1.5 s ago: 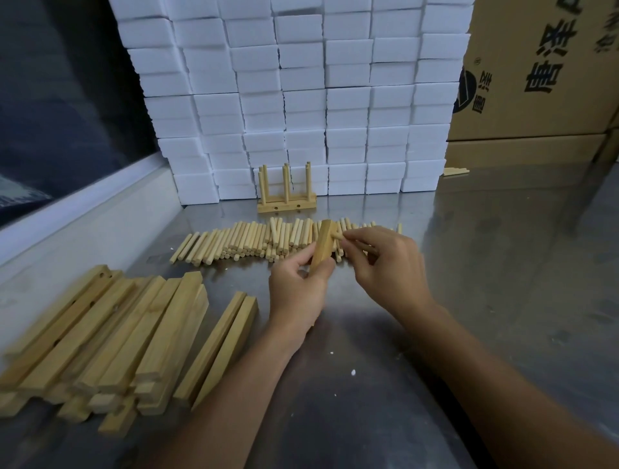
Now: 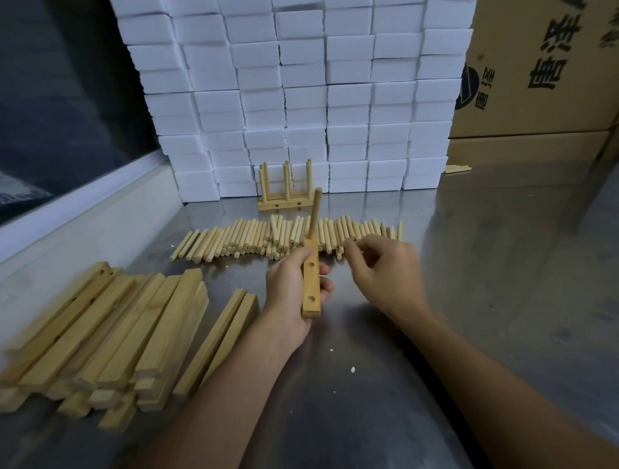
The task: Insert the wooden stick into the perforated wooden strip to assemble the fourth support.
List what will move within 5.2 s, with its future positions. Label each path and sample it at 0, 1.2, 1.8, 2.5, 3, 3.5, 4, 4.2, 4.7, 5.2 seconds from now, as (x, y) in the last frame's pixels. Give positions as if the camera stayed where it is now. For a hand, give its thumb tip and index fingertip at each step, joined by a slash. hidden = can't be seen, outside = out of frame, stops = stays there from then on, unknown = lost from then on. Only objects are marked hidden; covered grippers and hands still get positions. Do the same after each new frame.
round wooden stick: hidden (408, 242) (416, 224) (362, 240) (334, 245) (329, 243) (315, 241) stops
right hand: (350, 239)/(350, 254) (410, 247)/(418, 255) (396, 232)/(402, 235) (361, 229)/(350, 238) (331, 239)/(326, 247) (317, 242)/(320, 252) (303, 257)/(312, 262) (318, 245)/(318, 261) (420, 233)/(420, 243) (445, 265)/(443, 262)

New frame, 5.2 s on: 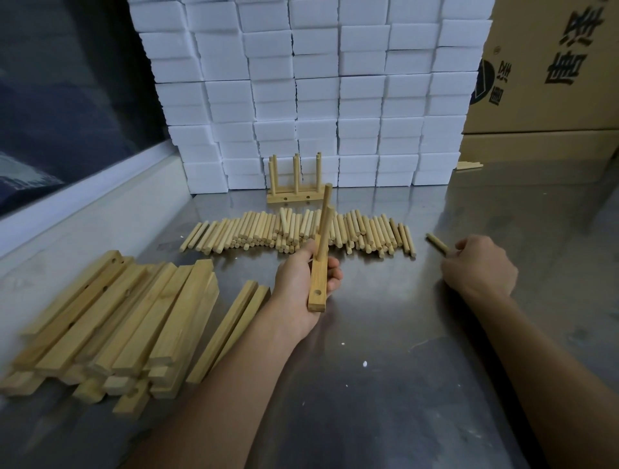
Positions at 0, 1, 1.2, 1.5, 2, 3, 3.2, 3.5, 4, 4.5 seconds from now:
perforated wooden strip: (318, 272) (316, 270) (316, 271) (311, 267) (306, 266) (300, 269) (302, 268) (302, 263) (312, 255) (315, 250)
round wooden stick: (325, 207) (320, 205) (320, 206) (306, 205) (302, 208) (295, 209) (299, 211) (304, 210) (285, 210) (286, 209)
round wooden stick: (325, 234) (321, 232) (321, 231) (311, 227) (311, 228) (302, 228) (302, 233) (311, 232) (316, 222) (320, 222)
round wooden stick: (443, 248) (386, 230) (390, 238) (387, 226) (329, 255) (305, 260) (310, 259) (320, 259) (353, 240) (362, 232)
left hand: (315, 242)/(332, 252) (311, 242)/(328, 250) (311, 242)/(328, 251) (302, 239)/(319, 248) (291, 237)/(320, 253) (299, 248)/(325, 257) (295, 242)/(325, 251) (291, 236)/(326, 250) (291, 242)/(317, 241) (296, 241)/(309, 241)
right hand: (457, 261)/(455, 259) (402, 213)/(399, 210) (397, 224)/(392, 216) (363, 224)/(350, 227) (311, 270)/(309, 270) (293, 286)/(307, 285) (299, 282)/(304, 286) (299, 286)/(301, 280) (330, 262)/(336, 258) (342, 260)/(345, 258)

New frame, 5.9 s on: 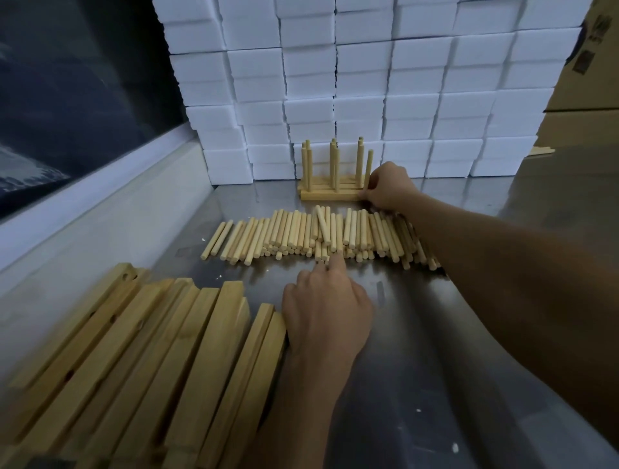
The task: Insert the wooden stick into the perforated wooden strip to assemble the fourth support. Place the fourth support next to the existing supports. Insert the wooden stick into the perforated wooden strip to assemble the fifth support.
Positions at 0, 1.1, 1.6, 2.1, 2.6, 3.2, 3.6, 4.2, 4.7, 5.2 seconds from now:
perforated wooden strip: (257, 382) (257, 382) (257, 382) (257, 382) (292, 349) (350, 298) (389, 282) (380, 282) (386, 284) (372, 291)
left hand: (350, 269)/(343, 259) (351, 270)/(345, 264) (352, 271)/(348, 279) (372, 308)/(353, 298) (386, 304)/(358, 282) (330, 296)/(336, 282) (364, 272)/(372, 249) (370, 277)/(369, 244) (356, 248)/(369, 232) (359, 257)/(369, 249)
right hand: (362, 197)/(369, 199) (366, 193)/(369, 193) (381, 190)/(376, 197) (414, 253)/(407, 263) (415, 252)/(407, 261) (419, 252)/(413, 261) (416, 252)/(411, 260) (416, 253)/(410, 263) (418, 250)/(413, 261) (446, 241)/(437, 250)

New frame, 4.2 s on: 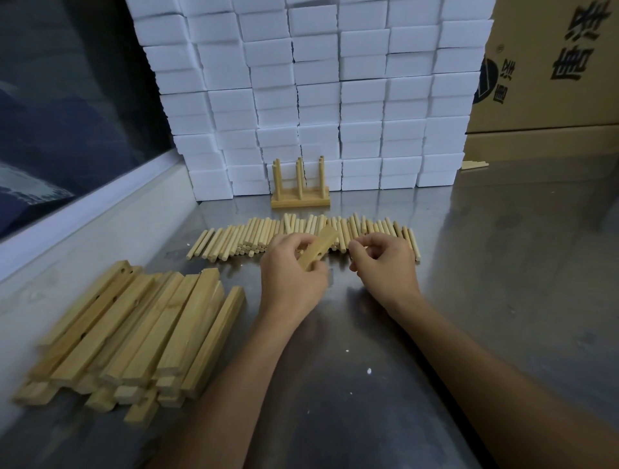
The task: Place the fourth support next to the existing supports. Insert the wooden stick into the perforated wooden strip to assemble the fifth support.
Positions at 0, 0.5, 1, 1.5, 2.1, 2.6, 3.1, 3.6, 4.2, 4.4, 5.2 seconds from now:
perforated wooden strip: (311, 254) (315, 255) (308, 262) (311, 265) (312, 266) (315, 267) (317, 267) (305, 273) (312, 274) stops
round wooden stick: hidden hidden hidden (415, 242) (427, 226) (428, 219) (428, 232) (374, 229) (357, 226) (352, 226) (350, 229)
left hand: (317, 261)/(316, 236) (305, 239)/(316, 227) (309, 246)/(318, 240) (313, 250)/(321, 243) (315, 251)/(320, 243) (317, 251)/(320, 242) (322, 247)/(324, 243) (306, 223)/(321, 242) (320, 238)/(327, 255) (320, 238)/(328, 253) (324, 240)/(334, 246)
right hand: (353, 242)/(348, 249) (355, 240)/(350, 247) (376, 232)/(371, 240) (418, 242)/(417, 248) (430, 243)/(429, 240) (422, 223)/(411, 224) (380, 217)/(395, 253) (371, 223)/(367, 228) (364, 217)/(350, 223) (360, 219)/(351, 223) (349, 220)/(348, 231)

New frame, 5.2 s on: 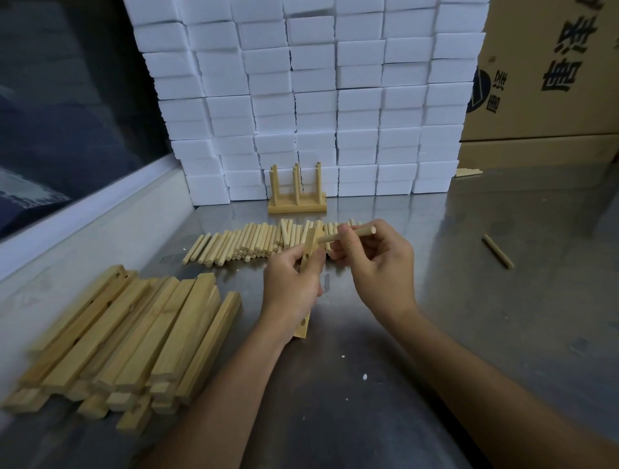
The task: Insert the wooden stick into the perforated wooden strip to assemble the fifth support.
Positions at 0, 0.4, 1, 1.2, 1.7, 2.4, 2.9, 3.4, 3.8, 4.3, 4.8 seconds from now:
perforated wooden strip: (309, 280) (309, 282) (316, 291) (317, 292) (304, 288) (301, 286) (303, 279) (303, 279) (305, 276) (313, 276) (319, 271)
round wooden stick: (346, 235) (346, 238) (346, 242) (346, 241) (305, 226) (289, 228) (301, 217) (303, 219) (306, 218) (317, 215) (325, 210)
round wooden stick: hidden hidden hidden hidden (398, 242) (398, 242) (408, 252) (421, 228) (415, 232) (396, 235) (389, 228)
left hand: (320, 245)/(330, 252) (320, 251)/(327, 267) (326, 256)/(335, 270) (326, 259)/(334, 271) (305, 260)/(312, 260) (301, 254)/(308, 253) (305, 255)/(316, 252) (305, 269)/(310, 252) (307, 263)/(309, 251) (316, 261)/(322, 252) (322, 259)/(327, 255)
right hand: (345, 226)/(344, 237) (347, 231)/(344, 236) (344, 230)/(350, 244) (342, 235)/(347, 243) (348, 251)/(349, 254) (392, 242)/(397, 264) (418, 262)/(417, 262) (409, 241)/(413, 252) (397, 240)/(404, 226) (401, 216)/(396, 248) (390, 225)/(383, 237)

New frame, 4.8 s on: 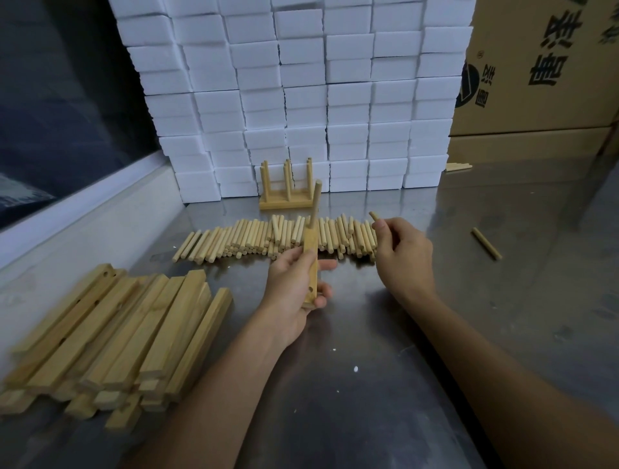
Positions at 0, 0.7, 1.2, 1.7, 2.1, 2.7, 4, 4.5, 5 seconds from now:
round wooden stick: (315, 205) (314, 205) (320, 205) (329, 208) (329, 210) (332, 210) (329, 209) (315, 207) (309, 207)
round wooden stick: (378, 221) (357, 231) (342, 237) (329, 235) (327, 234) (328, 235) (327, 235) (315, 233) (309, 234)
left hand: (313, 254)/(318, 250) (322, 261)/(330, 248) (323, 263)/(337, 254) (327, 266)/(341, 255) (326, 266)/(342, 257) (325, 269)/(340, 263) (317, 256)/(332, 254) (306, 253)/(321, 256) (304, 253)/(319, 258)
right hand: (380, 219)/(373, 231) (334, 236)/(338, 218) (334, 236)/(325, 246) (319, 240)/(325, 251) (317, 238)/(328, 254) (320, 237)/(329, 257) (341, 226)/(335, 256) (387, 251)/(385, 246) (393, 250)/(398, 247)

